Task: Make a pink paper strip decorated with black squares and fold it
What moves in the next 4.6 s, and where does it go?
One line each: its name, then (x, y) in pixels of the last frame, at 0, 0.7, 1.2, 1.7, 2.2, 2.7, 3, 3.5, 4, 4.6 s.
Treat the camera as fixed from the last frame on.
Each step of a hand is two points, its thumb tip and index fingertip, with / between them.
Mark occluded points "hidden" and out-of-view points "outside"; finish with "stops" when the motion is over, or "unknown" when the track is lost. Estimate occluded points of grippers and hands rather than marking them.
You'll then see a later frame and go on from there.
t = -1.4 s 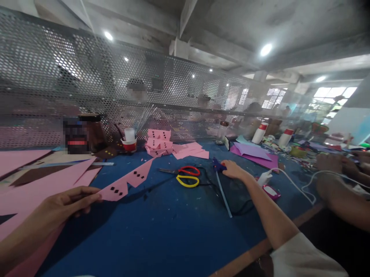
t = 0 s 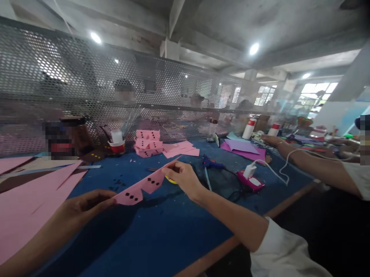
pink paper strip with black squares: (142, 186) (131, 185) (129, 185) (135, 191) (141, 189) (145, 190) (145, 191) (149, 184) (150, 183) (141, 184)
left hand: (118, 200)/(119, 200) (106, 194)/(109, 193) (105, 185)/(111, 178) (141, 180)/(143, 182) (144, 182)/(146, 183) (144, 185)/(147, 186) (145, 186)/(144, 189) (142, 192)/(147, 193) (142, 196)/(149, 197) (145, 201)/(155, 194)
right hand: (162, 170)/(162, 171) (154, 172)/(154, 172) (156, 170)/(156, 170) (152, 178)/(153, 178) (150, 180)/(150, 179) (150, 182)/(151, 184) (151, 183)/(151, 185) (148, 187)/(154, 191) (148, 191)/(153, 192) (149, 204)/(155, 198)

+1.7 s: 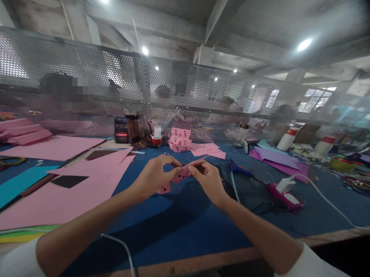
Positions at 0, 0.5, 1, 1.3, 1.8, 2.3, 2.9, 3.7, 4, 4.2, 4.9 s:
pink paper strip with black squares: (176, 175) (182, 174) (185, 176) (186, 176) (189, 172) (190, 170) (183, 169) (180, 182) (173, 188) (173, 190) (174, 195)
left hand: (182, 167)/(182, 170) (185, 169)/(185, 170) (185, 171)/(186, 173) (186, 172)/(185, 174) (183, 176)/(187, 178) (182, 179)/(189, 182) (185, 184)/(194, 180) (185, 174)/(183, 176) (183, 171)/(183, 177) (183, 174)/(184, 179) (184, 179)/(185, 184)
right hand: (190, 167)/(189, 168) (189, 168)/(188, 168) (190, 170)/(189, 171) (190, 170)/(190, 173) (189, 173)/(191, 178) (189, 176)/(191, 178) (189, 186)/(192, 184) (188, 176)/(186, 175) (190, 172)/(189, 173) (189, 174)/(189, 175) (188, 176)/(191, 179)

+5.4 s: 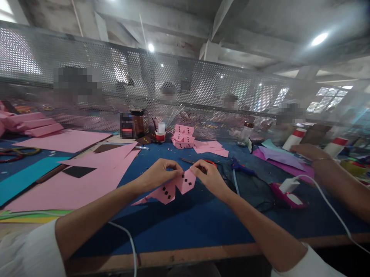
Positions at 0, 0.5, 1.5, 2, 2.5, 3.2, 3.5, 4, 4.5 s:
pink paper strip with black squares: (175, 184) (177, 183) (177, 183) (187, 160) (184, 160) (173, 167) (170, 179) (167, 212) (165, 215)
left hand: (182, 172)/(183, 177) (181, 174)/(181, 178) (182, 173)/(183, 177) (162, 143)/(165, 141) (168, 161)/(171, 161) (158, 156)/(161, 160) (165, 163)/(163, 173) (170, 187)/(172, 195) (170, 190)/(172, 198)
right hand: (191, 168)/(193, 173) (194, 166)/(195, 172) (192, 167)/(193, 173) (205, 156)/(204, 161) (203, 156)/(202, 163) (192, 167)/(194, 174) (192, 163)/(190, 169) (174, 166)/(165, 167) (174, 174)/(171, 176)

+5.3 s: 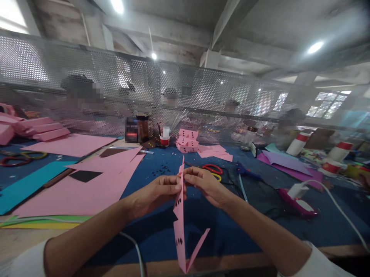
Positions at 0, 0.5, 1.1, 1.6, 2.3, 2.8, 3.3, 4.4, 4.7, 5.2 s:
pink paper strip with black squares: (179, 215) (179, 215) (179, 199) (177, 201) (175, 202) (173, 203) (174, 205) (170, 204) (169, 203) (175, 207)
left hand: (182, 188)/(185, 194) (183, 190)/(186, 194) (180, 174)/(181, 175) (182, 177)/(181, 176) (183, 175)/(184, 167) (183, 176)/(183, 170) (185, 179)/(187, 174) (185, 178)/(186, 174) (184, 178)/(185, 174) (185, 181)/(187, 177)
right hand: (185, 178)/(181, 177) (185, 183)/(180, 183) (186, 173)/(185, 174) (184, 175)/(185, 172) (188, 172)/(185, 171) (192, 172)/(185, 173) (187, 171)/(187, 170) (187, 170)/(188, 170) (189, 170)/(184, 167) (187, 173)/(187, 173)

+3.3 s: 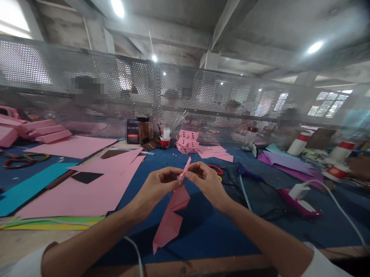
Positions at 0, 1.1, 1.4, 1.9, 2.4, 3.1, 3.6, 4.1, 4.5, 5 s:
pink paper strip with black squares: (174, 206) (170, 204) (169, 204) (175, 207) (174, 204) (173, 201) (171, 195) (168, 195) (166, 197) (171, 188)
blue hot glue gun: (243, 171) (243, 171) (243, 171) (243, 171) (243, 171) (243, 171) (243, 171) (246, 170) (246, 160) (217, 165)
left hand: (186, 180)/(187, 175) (186, 179)/(186, 175) (184, 179)/(185, 175) (185, 182)/(187, 178) (186, 178)/(188, 178) (187, 176)/(188, 177) (185, 175)/(184, 174) (180, 173)/(179, 170) (180, 171)/(180, 171) (182, 173)/(182, 173)
right hand: (187, 172)/(187, 171) (187, 171)/(188, 171) (189, 171)/(184, 168) (187, 174)/(187, 174) (189, 171)/(186, 171) (191, 169)/(188, 167) (252, 169)/(251, 162) (248, 174)/(250, 169) (244, 164)/(245, 158) (210, 176)/(208, 171)

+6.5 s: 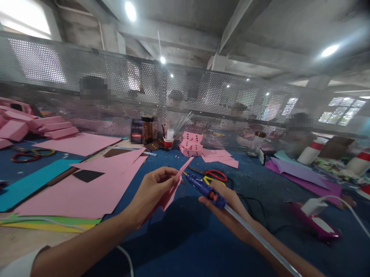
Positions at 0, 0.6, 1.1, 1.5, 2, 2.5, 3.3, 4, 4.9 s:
pink paper strip with black squares: (171, 192) (171, 192) (171, 192) (169, 194) (166, 198) (166, 201) (168, 201) (171, 203) (170, 203)
blue hot glue gun: (207, 191) (207, 192) (207, 192) (209, 187) (233, 162) (243, 174) (247, 179) stops
left hand: (182, 176)/(182, 177) (182, 176)/(182, 177) (182, 176)/(182, 178) (182, 176)/(181, 179) (183, 177)/(180, 178) (184, 179)/(181, 180) (183, 182)/(183, 182) (185, 184)/(184, 185) (186, 185)/(184, 185)
right hand: (201, 196)/(208, 196) (202, 196)/(209, 196) (201, 196)/(209, 196) (202, 197)/(202, 193) (227, 167)/(228, 165) (245, 179)/(248, 176) (189, 184)/(185, 183) (190, 183)/(188, 185) (192, 182)/(189, 180)

